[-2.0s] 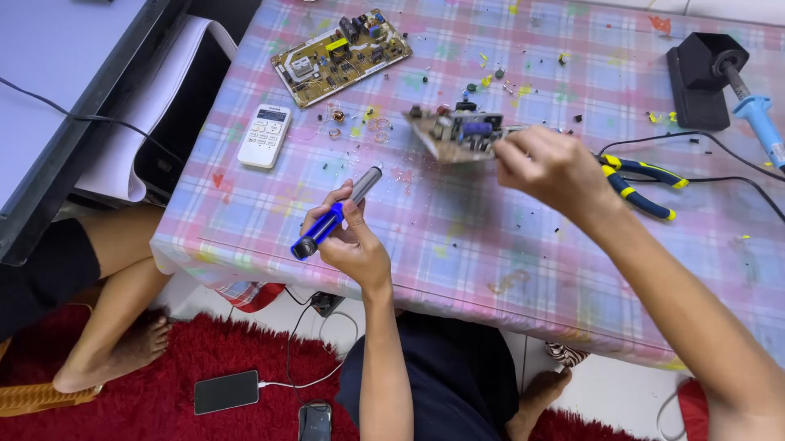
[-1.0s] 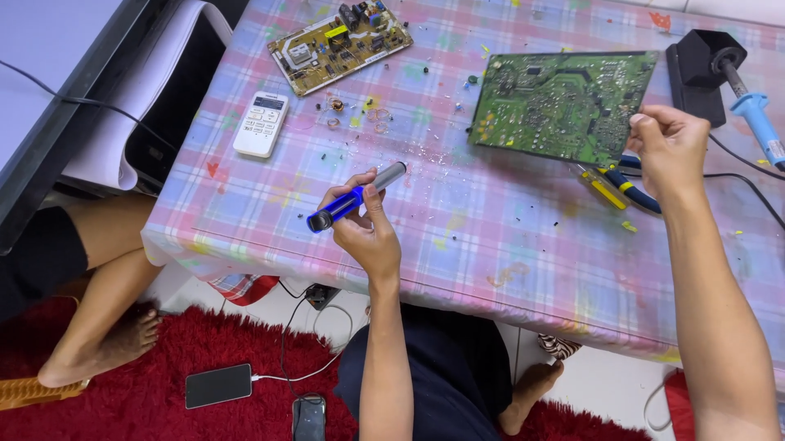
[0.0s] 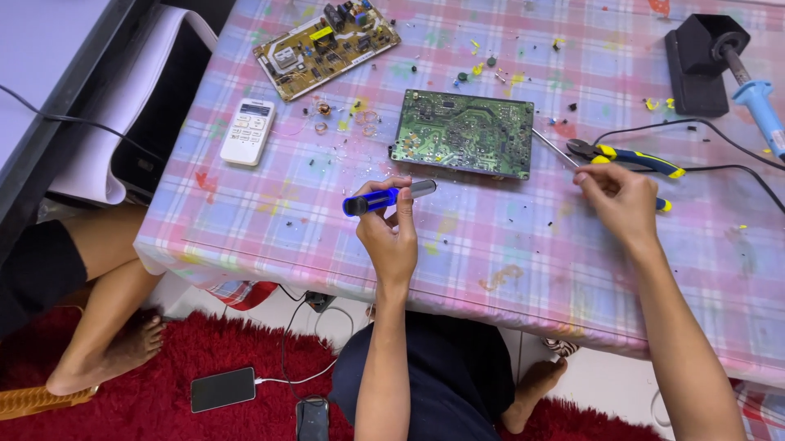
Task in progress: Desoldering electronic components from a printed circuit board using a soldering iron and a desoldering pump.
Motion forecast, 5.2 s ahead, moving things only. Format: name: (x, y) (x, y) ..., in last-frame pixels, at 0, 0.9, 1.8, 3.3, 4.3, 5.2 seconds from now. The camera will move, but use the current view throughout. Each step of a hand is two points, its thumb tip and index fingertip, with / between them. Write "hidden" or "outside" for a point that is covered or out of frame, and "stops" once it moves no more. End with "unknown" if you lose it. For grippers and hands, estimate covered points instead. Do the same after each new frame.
blue and silver desoldering pump: (391, 196) (391, 196) (382, 205) (385, 205) (387, 194) (375, 190)
light blue soldering iron: (751, 92) (751, 92) (738, 91) (640, 134) (635, 148) (644, 133)
left hand: (405, 189)/(388, 188) (407, 185)/(375, 182) (567, 362)/(557, 388) (411, 196)/(397, 190) (416, 179)/(410, 167) (386, 188)/(373, 165)
right hand: (580, 177)/(579, 169) (641, 143)/(647, 147) (768, 117)/(769, 118) (671, 126)/(665, 129) (667, 127)/(661, 137) (681, 126)/(675, 132)

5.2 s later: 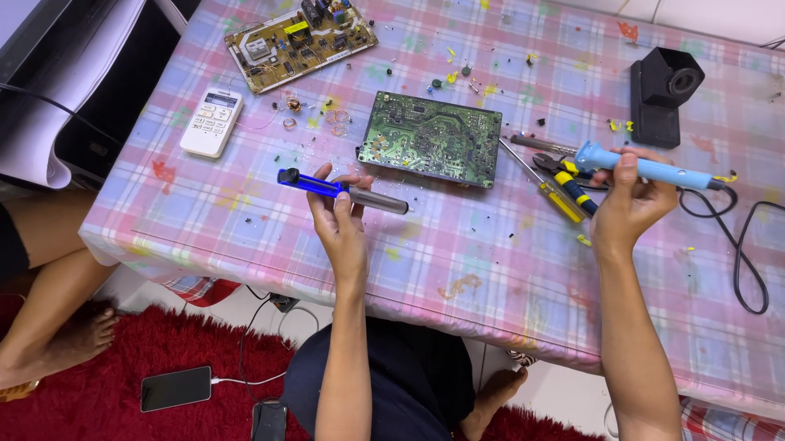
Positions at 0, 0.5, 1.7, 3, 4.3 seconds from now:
blue and silver desoldering pump: (343, 192) (362, 214) (372, 181) (431, 193) (428, 192)
light blue soldering iron: (596, 157) (578, 158) (561, 169) (578, 177) (569, 175)
left hand: (342, 194)/(330, 169) (304, 213)/(356, 223) (398, 181)/(374, 166) (445, 196)/(434, 186) (441, 195)/(426, 186)
right hand: (631, 152)/(627, 157) (600, 156)/(605, 155) (586, 163)/(582, 162) (604, 168)/(601, 171) (593, 167)/(589, 171)

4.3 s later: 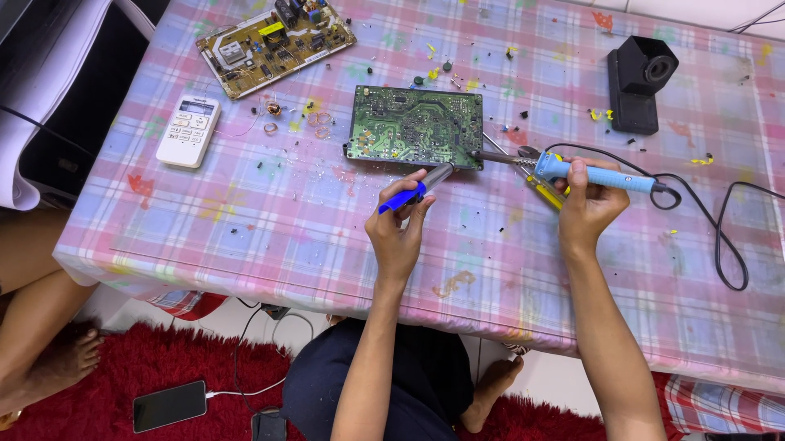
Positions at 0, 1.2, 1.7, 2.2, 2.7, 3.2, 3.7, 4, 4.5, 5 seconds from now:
blue and silver desoldering pump: (416, 190) (416, 148) (407, 160) (407, 155) (409, 156) (404, 155) (408, 156) stops
light blue soldering iron: (556, 167) (561, 130) (555, 138) (559, 146) (547, 180) (525, 199) (523, 203) (521, 206) stops
left hand: (431, 195)/(415, 186) (429, 153)/(406, 139) (418, 163)/(394, 153) (419, 160)/(395, 149) (422, 161)/(397, 149) (417, 159)/(393, 147) (423, 159)/(399, 148) stops
right hand: (578, 158)/(574, 162) (575, 114)/(570, 117) (570, 124)/(572, 126) (582, 133)/(580, 136) (559, 184)/(556, 179) (531, 211)/(533, 206) (529, 216)/(535, 215) (526, 220)/(531, 219) (519, 228)/(522, 225) (523, 229)/(524, 228)

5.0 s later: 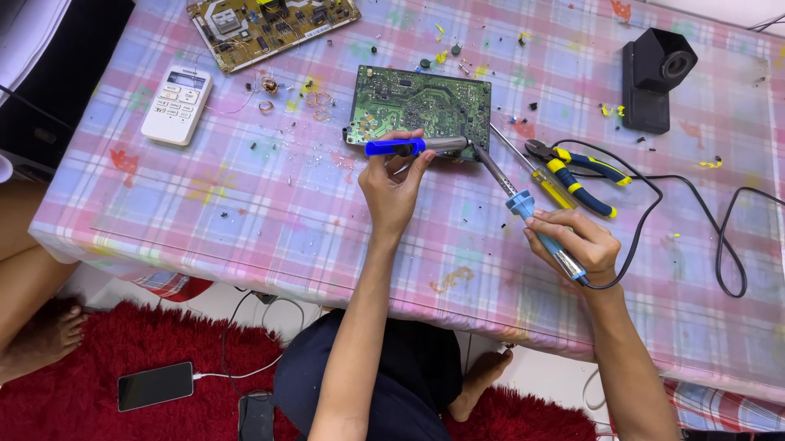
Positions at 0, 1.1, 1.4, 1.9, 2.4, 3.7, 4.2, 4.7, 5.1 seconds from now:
light blue soldering iron: (522, 206) (529, 203) (546, 191) (545, 131) (539, 122) (568, 164) stops
left hand: (431, 151)/(408, 137) (429, 150)/(406, 135) (430, 149)/(405, 135) (413, 150)/(391, 135) (416, 154)/(393, 139) (423, 151)/(401, 136) stops
right hand: (529, 227)/(530, 226) (533, 222)/(538, 220) (562, 199)/(567, 199) (559, 122)/(565, 124) (549, 119)/(551, 112) (589, 160)/(590, 167) stops

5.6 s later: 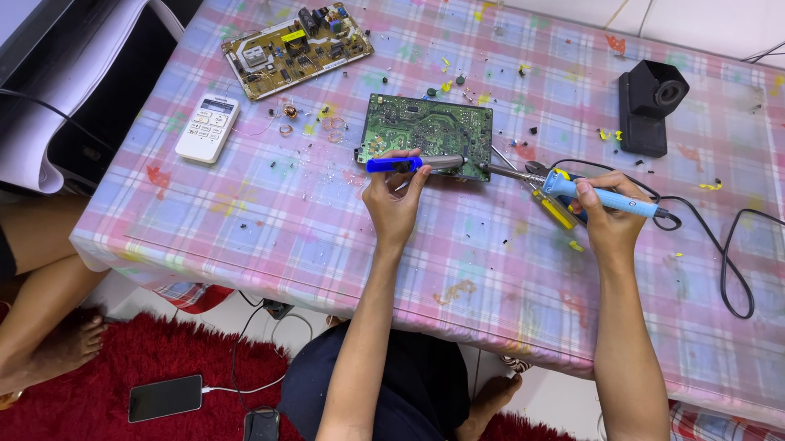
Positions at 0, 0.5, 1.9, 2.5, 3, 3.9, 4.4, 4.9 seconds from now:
light blue soldering iron: (562, 185) (561, 185) (562, 184) (562, 184) (547, 140) (538, 131) stops
right hand: (582, 180)/(583, 188) (581, 180)/(583, 188) (582, 181)/(583, 189) (580, 178)/(582, 188) (554, 134)/(557, 133) (547, 127)/(548, 122) (546, 123)/(550, 121) (546, 121)/(554, 123)

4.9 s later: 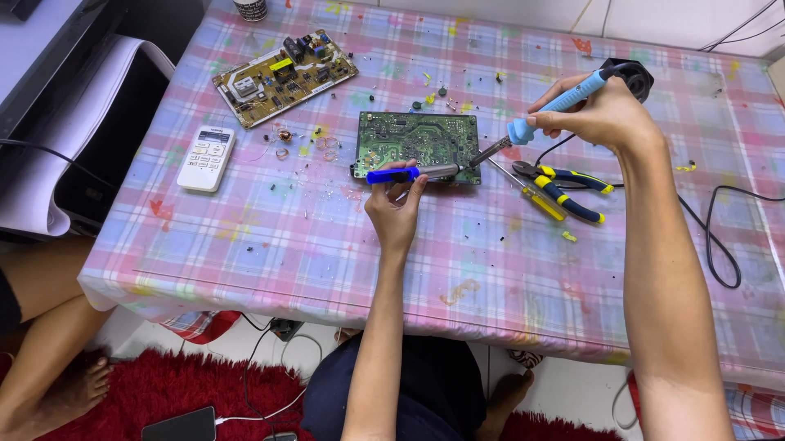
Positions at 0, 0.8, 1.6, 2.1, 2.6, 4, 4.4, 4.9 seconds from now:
blue and silver desoldering pump: (413, 174) (416, 175) (431, 177) (464, 145) (431, 157) (360, 219) (356, 213) (348, 218)
light blue soldering iron: (524, 130) (527, 133) (550, 150) (574, 158) (563, 160) (529, 131) (526, 136) (516, 129)
left hand: (424, 178)/(404, 166) (428, 179)/(409, 166) (441, 181)/(421, 170) (484, 160)/(470, 143) (457, 162)/(436, 151) (358, 210)/(355, 201) (298, 223)/(350, 212) (338, 203)/(334, 207)
right hand: (529, 121)/(538, 122) (534, 127)/(539, 123) (560, 140)/(564, 139) (589, 151)/(594, 155) (580, 150)/(582, 154) (537, 129)/(539, 121) (532, 133)/(536, 127) (524, 126)/(526, 120)

